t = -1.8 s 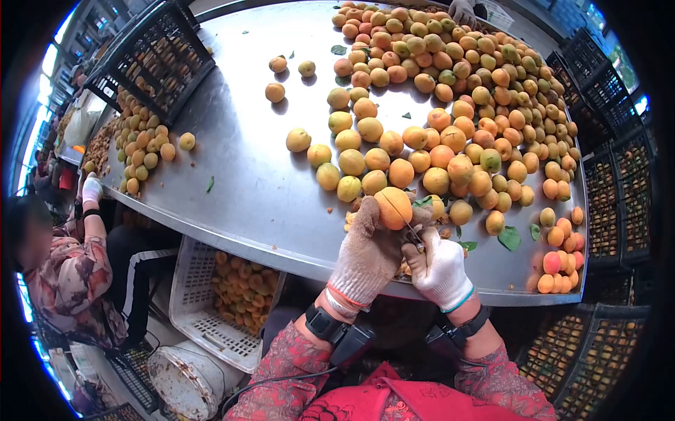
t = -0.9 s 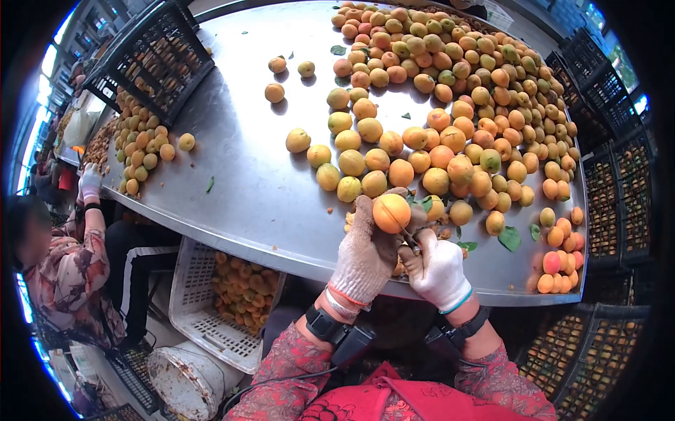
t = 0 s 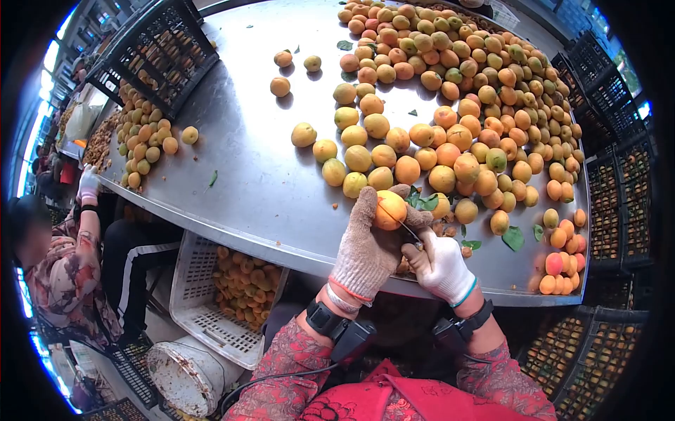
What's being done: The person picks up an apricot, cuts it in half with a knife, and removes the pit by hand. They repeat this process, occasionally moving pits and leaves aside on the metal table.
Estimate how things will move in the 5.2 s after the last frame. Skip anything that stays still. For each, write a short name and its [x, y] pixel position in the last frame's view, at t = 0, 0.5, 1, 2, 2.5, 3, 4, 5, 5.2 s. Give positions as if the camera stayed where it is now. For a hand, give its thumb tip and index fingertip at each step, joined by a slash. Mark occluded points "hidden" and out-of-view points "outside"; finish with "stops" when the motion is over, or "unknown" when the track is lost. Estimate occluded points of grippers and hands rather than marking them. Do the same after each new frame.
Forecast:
curved knife with red handle: [416, 238] [421, 240] [430, 238] [448, 234] [507, 224] [536, 249] [492, 233] [483, 215] [485, 221]
yellow-orange apricot: [388, 209] [407, 217] [420, 228] [425, 224] [425, 226] [436, 250] [439, 261] [399, 209] [400, 208]
left hand: [365, 187]/[408, 188] [411, 217]/[416, 194] [431, 240]/[428, 212] [420, 245]/[422, 207] [430, 240]/[432, 208] [448, 266]/[446, 226] [450, 279]/[454, 246] [402, 225]/[392, 199] [408, 226]/[396, 193]
right hand: [401, 250]/[414, 240] [407, 246]/[422, 238] [421, 252]/[432, 206] [431, 247]/[427, 214] [486, 208]/[477, 197] [534, 233]/[529, 204] [507, 200]/[490, 202] [462, 207]/[465, 202] [465, 215]/[469, 209]

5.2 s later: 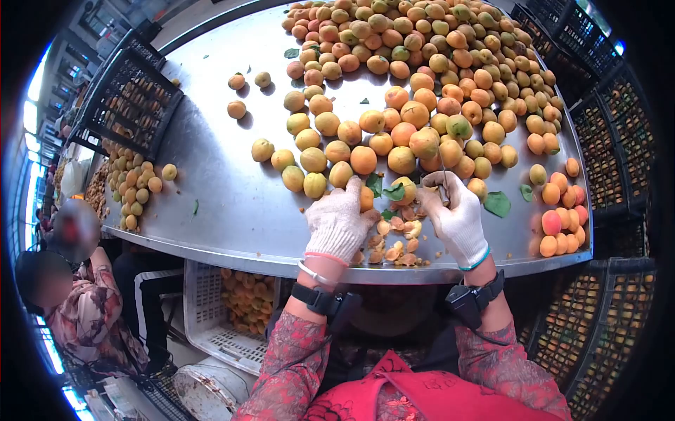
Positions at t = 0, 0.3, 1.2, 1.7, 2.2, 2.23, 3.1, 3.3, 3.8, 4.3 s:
curved knife with red handle: [445, 194] [475, 197] [492, 193] [491, 185] [439, 198] [442, 200] [400, 219] [409, 213] [406, 215] [392, 222]
orange apricot: [363, 160] [363, 160] [363, 160] [364, 162] [375, 188] [374, 191] [370, 213] [381, 220] [380, 222] [374, 227]
left hand: [373, 215]/[354, 185] [369, 204]/[356, 181] [364, 190]/[362, 161] [369, 176]/[369, 149] [354, 190]/[372, 170] [355, 193]/[371, 172] [326, 196]/[370, 187] [338, 200]/[373, 188] [343, 206]/[378, 201] [357, 219]/[370, 208]
right hand: [420, 192]/[426, 185] [448, 190]/[450, 184] [472, 186]/[474, 174] [473, 179]/[471, 167] [442, 189]/[421, 197] [446, 189]/[422, 193] [374, 235]/[382, 186] [379, 228]/[382, 200] [394, 219]/[393, 187] [373, 229]/[380, 196]

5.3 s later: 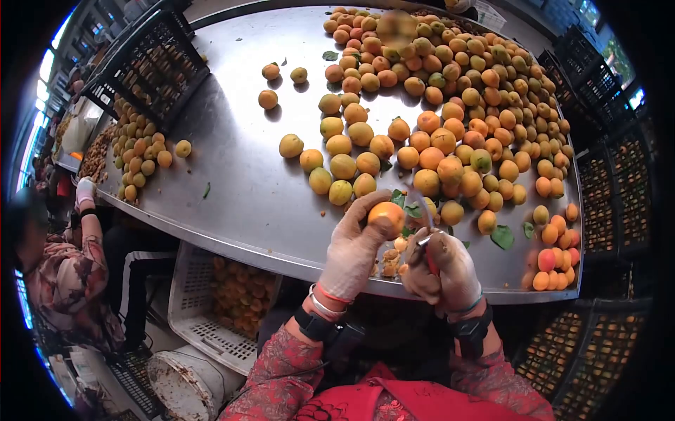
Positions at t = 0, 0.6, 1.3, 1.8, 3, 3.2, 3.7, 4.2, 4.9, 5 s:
curved knife with red handle: [428, 234] [419, 235] [408, 238] [409, 236] [405, 236] [405, 235] [403, 238] [399, 237] [413, 242] [411, 244]
orange apricot: [386, 219] [380, 209] [379, 207] [382, 205] [383, 210] [385, 209] [380, 210] [375, 213] [397, 225] [397, 224]
left hand: [395, 222]/[390, 198] [374, 216]/[376, 188] [388, 221]/[378, 181] [389, 212]/[377, 177] [354, 200]/[394, 193] [359, 200]/[395, 195] [358, 199]/[389, 193] [353, 194]/[390, 194] [410, 235]/[408, 208] [405, 240]/[401, 205]
right hand: [434, 237]/[417, 262] [402, 250]/[411, 236] [395, 251]/[405, 243] [393, 244]/[408, 244] [396, 244]/[408, 237] [396, 245]/[409, 237] [394, 246]/[409, 243] [389, 249]/[403, 239] [402, 260]/[396, 255] [399, 259]/[395, 248]

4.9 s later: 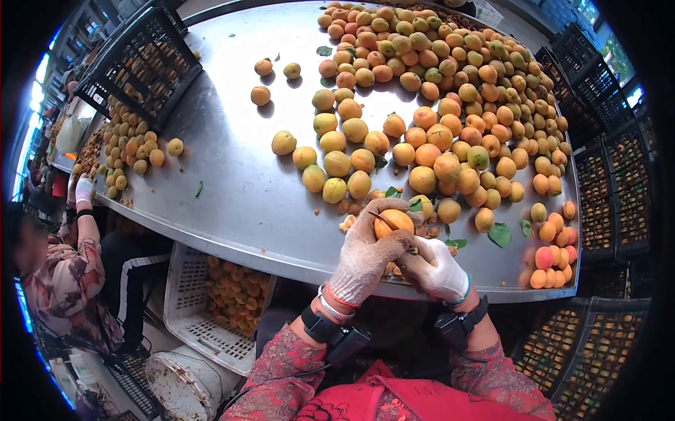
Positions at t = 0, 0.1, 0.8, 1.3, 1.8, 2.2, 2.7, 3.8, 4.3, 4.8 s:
curved knife with red handle: [409, 242] [408, 244] [418, 241] [441, 233] [473, 237] [523, 245] [523, 264] [527, 265] [490, 235] [471, 232]
orange apricot: [393, 225] [393, 224] [404, 226] [381, 212] [391, 224] [418, 253] [420, 258] [420, 266] [413, 260] [420, 271]
left hand: [407, 235]/[404, 207] [401, 241]/[397, 204] [410, 237]/[405, 206] [380, 209]/[385, 191] [395, 220]/[394, 193] [430, 264]/[429, 232] [431, 270]/[432, 239] [434, 275]/[435, 246] [427, 267]/[426, 244] [437, 279]/[441, 258]
right hand: [398, 261]/[393, 255] [395, 260]/[391, 248] [408, 251]/[411, 207] [429, 232]/[424, 216] [470, 212]/[462, 193] [526, 231]/[529, 199] [513, 263]/[535, 221] [517, 251]/[525, 220] [496, 217]/[484, 205] [483, 201]/[466, 198]

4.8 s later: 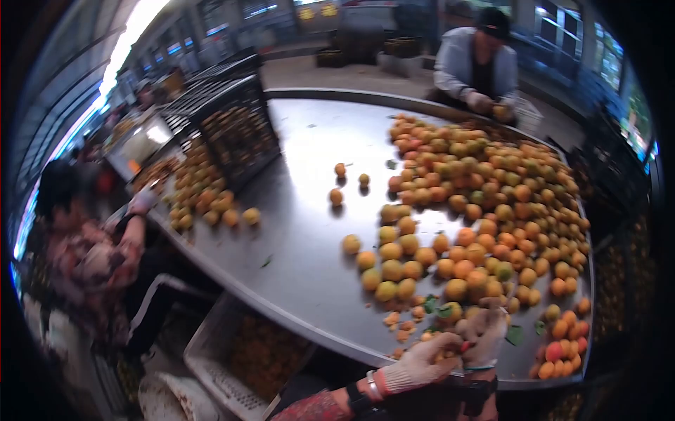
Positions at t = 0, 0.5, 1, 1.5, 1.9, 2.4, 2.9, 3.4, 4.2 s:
curved knife with red handle: [487, 328] [485, 313] [459, 334] [480, 323] [495, 337] outside hidden [525, 358] [477, 272]
orange apricot: [443, 356] [448, 364] [441, 334] [362, 350] hidden hidden hidden hidden hidden
left hand: [455, 363]/[461, 347] [444, 372]/[465, 353] [452, 347]/[456, 332] [370, 338]/[373, 328] [274, 353]/[263, 338] [279, 419]/[275, 408] [278, 400]/[280, 386] [450, 338]/[457, 324] [430, 325]/[432, 309]
right hand: [500, 305]/[487, 303] [485, 300]/[475, 307] [443, 343]/[456, 325] [471, 330]/[479, 326] [482, 346]/[486, 337] [503, 412]/[502, 407] unknown

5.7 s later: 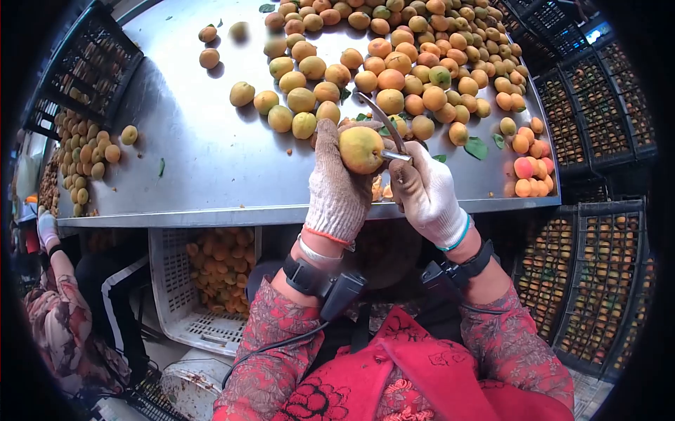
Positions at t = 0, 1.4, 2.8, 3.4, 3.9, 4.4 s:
curved knife with red handle: [399, 145] [384, 158] [383, 144] [411, 114] [434, 126] [440, 123]
yellow-green apricot: [361, 149] [350, 167] [333, 152] [372, 140] [394, 142] [388, 105]
left hand: [314, 122]/[355, 120] [329, 145]/[352, 146] [298, 127]/[344, 130] [348, 121]/[369, 123] [372, 126]/[384, 123] [383, 99]/[378, 90]
right hand: [389, 165]/[387, 158] [384, 164]/[366, 189] [361, 167]/[370, 147] [402, 125]/[391, 128] [423, 136]/[410, 121] [432, 128]/[422, 123]

